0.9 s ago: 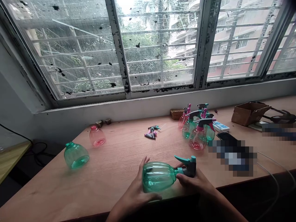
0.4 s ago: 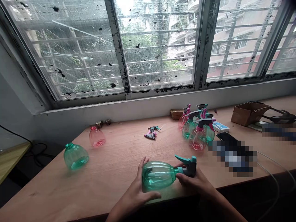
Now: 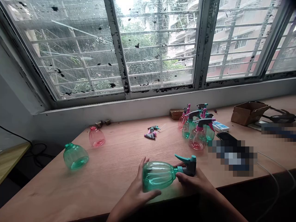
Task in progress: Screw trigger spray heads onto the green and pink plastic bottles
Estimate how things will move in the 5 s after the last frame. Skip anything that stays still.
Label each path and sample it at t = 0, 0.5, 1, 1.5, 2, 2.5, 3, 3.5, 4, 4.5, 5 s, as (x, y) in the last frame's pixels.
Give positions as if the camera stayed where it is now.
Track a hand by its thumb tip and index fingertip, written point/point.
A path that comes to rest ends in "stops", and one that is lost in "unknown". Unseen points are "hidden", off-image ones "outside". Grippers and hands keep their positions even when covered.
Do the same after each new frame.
left hand: (159, 192)/(146, 157) (160, 194)/(146, 157) (160, 193)/(146, 158) (160, 193)/(146, 157) (161, 193)/(146, 156) (159, 189)/(146, 157) (158, 188)/(145, 158) (156, 185)/(146, 157) (154, 179)/(145, 157) (153, 178)/(145, 157) (154, 181)/(145, 157)

